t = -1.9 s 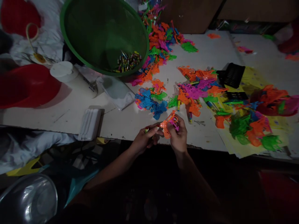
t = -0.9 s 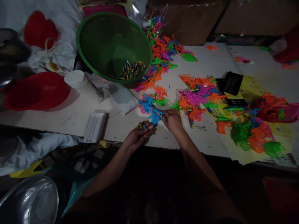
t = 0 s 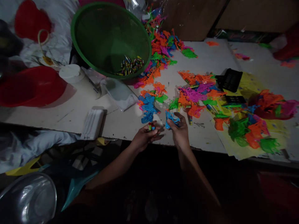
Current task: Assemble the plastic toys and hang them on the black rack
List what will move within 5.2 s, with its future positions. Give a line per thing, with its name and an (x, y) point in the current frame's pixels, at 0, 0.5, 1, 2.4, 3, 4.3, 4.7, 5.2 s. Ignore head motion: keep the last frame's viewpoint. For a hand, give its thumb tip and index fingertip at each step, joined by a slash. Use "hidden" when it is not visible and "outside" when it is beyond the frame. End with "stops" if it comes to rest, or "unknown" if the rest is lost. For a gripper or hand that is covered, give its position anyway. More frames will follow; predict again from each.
blue toy gun: (171, 119) (168, 125) (180, 114) (187, 114) (187, 114) hidden hidden hidden
blue toy gun: (149, 113) (149, 113) (149, 113) (169, 128) (170, 131) (187, 108) stops
handful of small batteries: hidden hidden hidden hidden hidden (131, 65) (138, 84) (151, 119)
few small batteries: (151, 127) (154, 133) (153, 124) (157, 130) (160, 135) hidden hidden hidden
left hand: (158, 131)/(157, 124) (162, 134)/(161, 128) (157, 128)/(158, 121) (160, 133)/(162, 126) (163, 138)/(167, 129) (135, 70)/(132, 72) unknown
right hand: (168, 119)/(173, 115) (166, 124)/(172, 120) (179, 114)/(185, 109) (166, 121)/(165, 122) (166, 124)/(166, 127) (163, 116)/(160, 112) (163, 115)/(159, 111) (161, 119)/(164, 109)

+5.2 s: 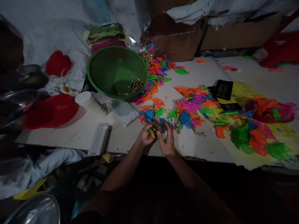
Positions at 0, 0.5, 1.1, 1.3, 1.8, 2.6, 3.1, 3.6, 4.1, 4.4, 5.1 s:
blue toy gun: (164, 123) (164, 123) (164, 123) (164, 123) (164, 123) (164, 123) (164, 123) (164, 123) (161, 126) (163, 139) (169, 151)
handful of small batteries: (152, 131) (152, 130) (154, 135) (152, 133) (148, 132) (152, 136) (153, 143) (153, 144) (147, 134) (144, 133) (145, 135)
left hand: (155, 125)/(156, 125) (159, 129)/(159, 125) (157, 132)/(160, 130) (156, 128)/(157, 126) (148, 125)/(149, 125) (159, 137)/(160, 136) (156, 141)/(159, 140) (157, 137)/(160, 140) (154, 137)/(153, 134) (151, 132)/(150, 131) (155, 136)/(153, 133)
right hand: (160, 130)/(163, 121) (158, 123)/(155, 122) (158, 125)/(155, 127) (159, 128)/(159, 122) (158, 135)/(157, 132) (152, 141)/(150, 125) (150, 134)/(146, 132) (156, 129)/(152, 130) (159, 129)/(161, 122) (157, 145)/(163, 133) (169, 152)/(166, 149)

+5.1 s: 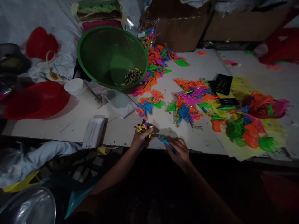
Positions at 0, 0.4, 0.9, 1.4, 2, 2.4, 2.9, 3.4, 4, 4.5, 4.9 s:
blue toy gun: (167, 144) (168, 130) (168, 134) (169, 132) (170, 135) (170, 134) (181, 113) (186, 114) stops
green toy gun: (159, 104) (159, 104) (159, 104) (159, 104) (159, 104) (159, 104) (159, 104) (159, 109) (165, 113) (162, 118) (163, 121)
handful of small batteries: (143, 128) (151, 132) (151, 134) (152, 133) (153, 135) (156, 137) (136, 124) (140, 125) (150, 127) (149, 130) (149, 132)
left hand: (153, 129)/(151, 126) (162, 136)/(160, 133) (162, 137)/(158, 133) (163, 137)/(160, 133) (164, 139)/(159, 135) (164, 139)/(162, 136) (149, 124)/(148, 125) (150, 127)/(146, 126) (160, 130)/(158, 124) (159, 133)/(159, 132) (159, 136)/(158, 136)
right hand: (167, 145)/(164, 142) (170, 126)/(170, 129) (167, 128)/(170, 133) (169, 126)/(172, 132) (169, 128)/(172, 134) (170, 126)/(171, 132) (179, 98)/(182, 98) (160, 110)/(163, 109) (168, 117)/(171, 117) (164, 122)/(164, 120) (164, 125)/(164, 124)

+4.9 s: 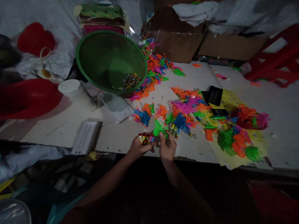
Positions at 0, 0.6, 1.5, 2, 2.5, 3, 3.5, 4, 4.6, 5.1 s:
green toy gun: (159, 128) (227, 135) (152, 131) (160, 139) stops
orange toy gun: (210, 133) (210, 133) (210, 133) (210, 133) (205, 131) (166, 140) (163, 144) (163, 142) (163, 140) hidden
handful of small batteries: (145, 139) (136, 132) (138, 136) (145, 138) (144, 136) (146, 136) (145, 139) (145, 138) (144, 136) (153, 139)
left hand: (155, 144)/(154, 143) (147, 136)/(143, 134) (151, 137)/(146, 131) (157, 143)/(152, 138) (157, 141)/(153, 138) (160, 142)/(155, 140) (158, 143)/(152, 142) (159, 143)/(153, 142) (156, 140)/(150, 138) (157, 142)/(155, 135)
right hand: (160, 132)/(160, 131) (231, 137)/(230, 138) (177, 134)/(175, 131) (212, 132)/(211, 131) (212, 133)/(213, 133) (171, 145)/(173, 143) (171, 145)/(167, 143) (169, 143)/(168, 141) (185, 140)/(183, 141) (273, 113)/(268, 117)

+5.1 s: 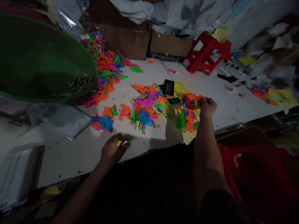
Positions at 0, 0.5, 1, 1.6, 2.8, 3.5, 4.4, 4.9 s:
green toy gun: (128, 139) (125, 140) (122, 142) (121, 141) (121, 141) (122, 163) (119, 159) (119, 153)
handful of small batteries: (121, 143) (115, 142) (110, 141) (110, 141) (108, 141) (110, 154) (107, 150) (105, 147)
left hand: (126, 145)/(123, 138) (122, 144)/(119, 141) (120, 144)/(115, 140) (120, 143)/(115, 141) (120, 142)/(114, 142) (122, 161)/(121, 153) (119, 157)/(116, 152) (119, 152)/(116, 149)

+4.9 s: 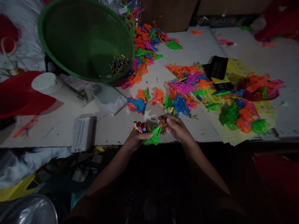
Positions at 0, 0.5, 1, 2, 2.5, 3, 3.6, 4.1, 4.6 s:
green toy gun: (154, 136) (155, 120) (160, 122) (156, 123) (161, 118) (152, 121) (161, 118) (171, 102) (171, 102)
handful of small batteries: (140, 128) (136, 119) (147, 122) (146, 119) (137, 115) (142, 125) (145, 128) (131, 122) (124, 123)
left hand: (153, 134)/(149, 131) (151, 121)/(145, 118) (155, 125)/(154, 115) (153, 122)/(152, 117) (149, 115)/(147, 114) (155, 128)/(154, 126) (157, 131)/(153, 126) (143, 121)/(141, 120) (133, 120)/(132, 119)
right hand: (167, 119)/(159, 120) (160, 121)/(159, 121) (157, 122)/(155, 122) (155, 121)/(153, 121) (159, 124)/(157, 126) (157, 125)/(155, 117) (159, 123)/(162, 115) (171, 104)/(179, 95) (144, 125)/(141, 118)

